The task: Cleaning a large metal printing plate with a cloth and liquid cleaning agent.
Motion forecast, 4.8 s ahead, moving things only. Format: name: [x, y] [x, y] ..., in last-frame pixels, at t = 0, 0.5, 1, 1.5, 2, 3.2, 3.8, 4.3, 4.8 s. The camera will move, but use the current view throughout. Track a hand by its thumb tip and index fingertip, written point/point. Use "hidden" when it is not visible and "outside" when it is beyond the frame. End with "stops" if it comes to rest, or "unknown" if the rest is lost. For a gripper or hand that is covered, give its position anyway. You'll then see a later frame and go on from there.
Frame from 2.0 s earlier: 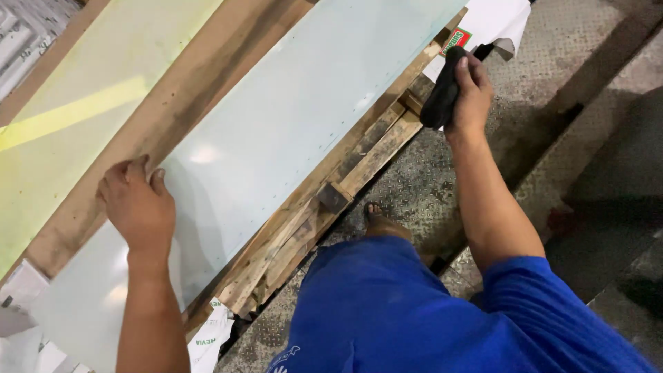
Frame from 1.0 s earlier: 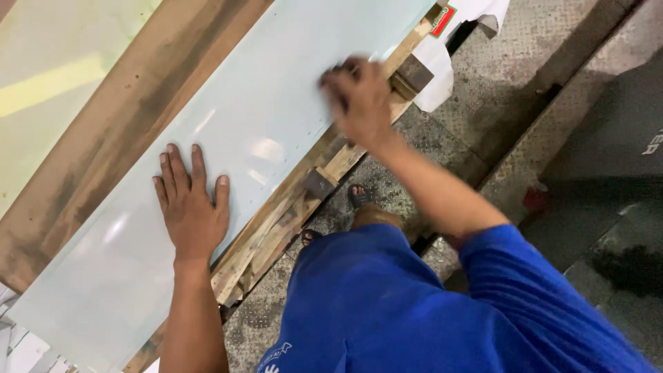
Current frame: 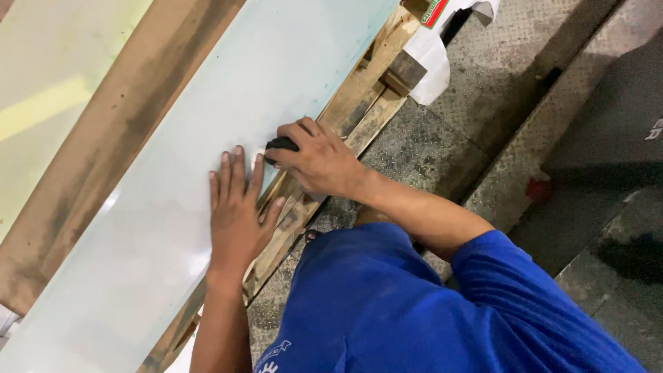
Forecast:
black cloth: [281, 147] [396, 51] [397, 41] [385, 46] [379, 49] hidden [375, 70] stops
pale blue printing plate: [197, 176] [198, 172] [197, 160] [189, 166] [188, 182] [165, 200] [173, 208] [172, 209] [167, 216]
left hand: [276, 194]/[252, 154] [276, 188]/[266, 154] [275, 188]/[264, 153] [277, 188]/[265, 155] [264, 215]/[257, 185] [260, 213]/[252, 183] stops
right hand: [286, 169]/[268, 153] [387, 16]/[381, 4] [393, 8]/outside [375, 32]/[370, 18] [358, 38]/[354, 26] unknown

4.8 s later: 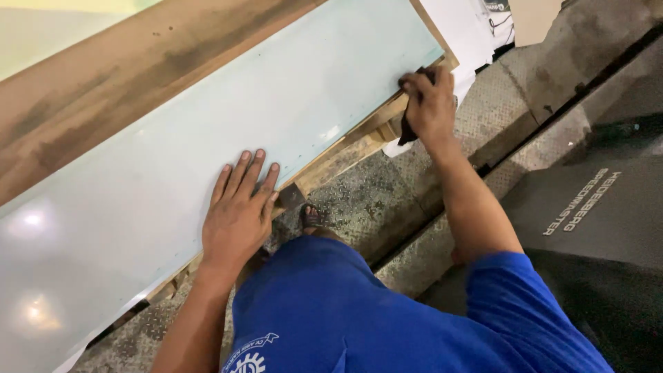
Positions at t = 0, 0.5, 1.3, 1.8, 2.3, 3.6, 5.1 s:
black cloth: [408, 108] [362, 132] [382, 116] [404, 101] [372, 145] [356, 162] [295, 162]
pale blue printing plate: [181, 168] [180, 173] [177, 169] [214, 145] [216, 152] [190, 178] [158, 213]
left hand: [273, 194]/[277, 164] [274, 195]/[278, 164] [273, 197]/[279, 168] [309, 169]/[317, 139] [311, 166]/[317, 137] [220, 240]/[211, 203] [213, 244]/[202, 224]
right hand: [400, 95]/[399, 88] [362, 116]/[358, 111] [378, 101]/[378, 94] [396, 89]/[396, 82] [370, 118]/[371, 110] [353, 140]/[346, 129] [281, 149]/[278, 141]

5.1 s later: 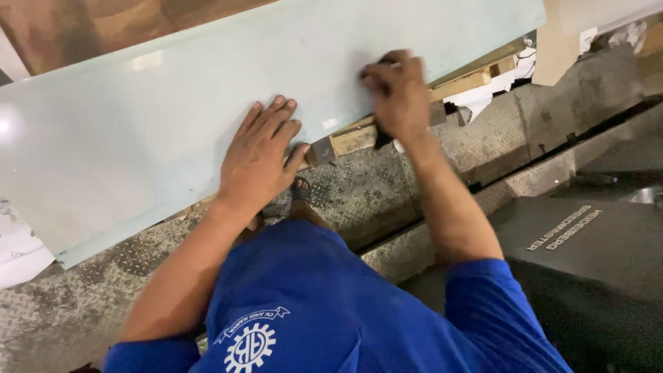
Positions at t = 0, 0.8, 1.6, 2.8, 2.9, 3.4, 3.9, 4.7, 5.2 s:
black cloth: [380, 102] [415, 52] [460, 9] [494, 69] [454, 98] [467, 131] [437, 154] [189, 197] [196, 205]
pale blue printing plate: [264, 102] [292, 80] [295, 75] [336, 73] [333, 73] [383, 56] [350, 76] [295, 92] [278, 87]
left hand: [306, 148]/[297, 126] [310, 146]/[301, 129] [310, 143]/[299, 128] [320, 140]/[311, 126] [326, 136]/[316, 122] [376, 119]/[369, 95] [222, 124]/[221, 93] [192, 117]/[200, 96] [191, 113]/[200, 97]
right hand: [372, 84]/[371, 76] [399, 32]/[405, 22] outside [492, 37]/[499, 35] [454, 59]/[459, 54] [471, 100]/[467, 94] [459, 128]/[440, 114] [197, 185]/[183, 178] [187, 189]/[177, 180]

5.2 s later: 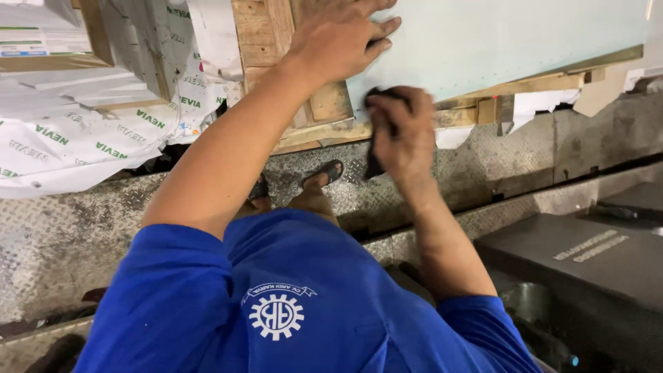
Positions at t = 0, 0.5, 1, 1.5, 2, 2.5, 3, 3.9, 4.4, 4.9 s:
black cloth: [378, 126] [373, 122] [374, 129] [411, 126] [367, 121] [373, 129] [425, 122] [488, 107] [481, 114] [478, 119]
pale blue printing plate: [487, 33] [491, 37] [491, 28] [491, 32] [487, 33] [498, 43] [492, 43] [495, 39] [492, 30] [489, 36]
right hand: [372, 110]/[373, 99] [375, 110]/[375, 100] [397, 107]/[396, 98] [414, 98]/[417, 92] [375, 109]/[377, 99] [385, 111]/[384, 100] [436, 94]/[436, 82] [516, 72]/[518, 70] [510, 77]/[516, 72] [515, 79]/[520, 75]

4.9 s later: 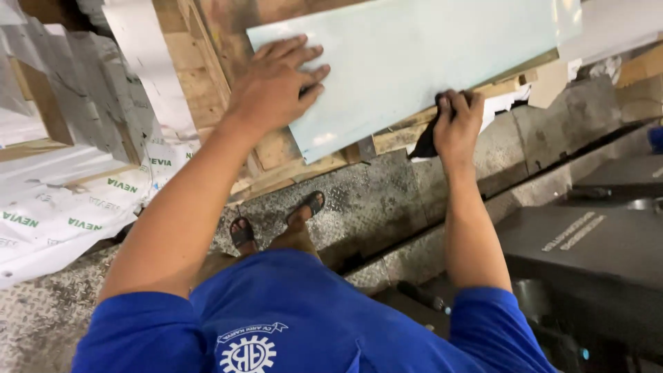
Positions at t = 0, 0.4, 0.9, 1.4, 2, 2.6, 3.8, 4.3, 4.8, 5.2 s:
black cloth: [429, 132] [443, 113] [453, 111] [421, 126] [457, 118] [485, 99] [320, 168] [301, 154] [333, 149] [394, 131]
pale blue printing plate: [412, 62] [419, 53] [425, 63] [425, 58] [433, 52] [431, 58] [410, 38] [419, 40] [418, 40] [414, 42]
right hand: [452, 91]/[456, 87] [454, 89]/[455, 83] [469, 81]/[472, 78] [434, 99]/[425, 90] [476, 78]/[476, 74] [503, 63]/[504, 58] [316, 136]/[312, 126] [306, 128]/[306, 122] [341, 114]/[346, 110] [390, 97]/[394, 94]

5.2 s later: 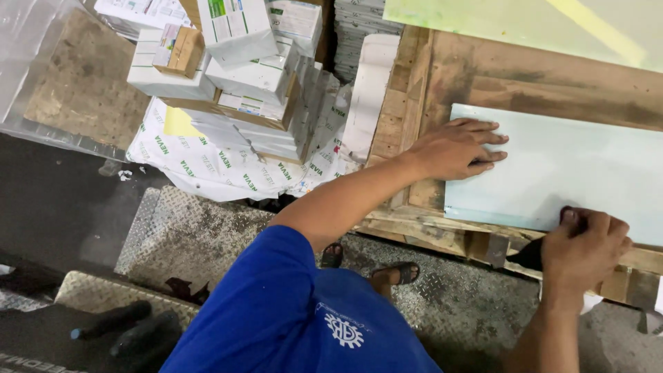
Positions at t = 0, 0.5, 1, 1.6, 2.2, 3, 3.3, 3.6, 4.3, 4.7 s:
black cloth: [537, 249] [471, 206] [468, 216] [468, 208] [472, 208] [463, 211] [460, 211] [472, 196] [474, 202] [452, 209]
pale blue printing plate: [603, 178] [598, 189] [604, 180] [606, 173] [601, 174] [602, 170] [606, 164] [601, 162] stops
right hand: [548, 215]/[555, 215] [469, 203]/[471, 196] [463, 208]/[460, 198] [462, 213]/[456, 197] [461, 211]/[456, 198] [457, 208]/[452, 199] [453, 207]/[451, 197] [457, 202]/[455, 192] [462, 203]/[461, 195] [448, 208]/[448, 197]

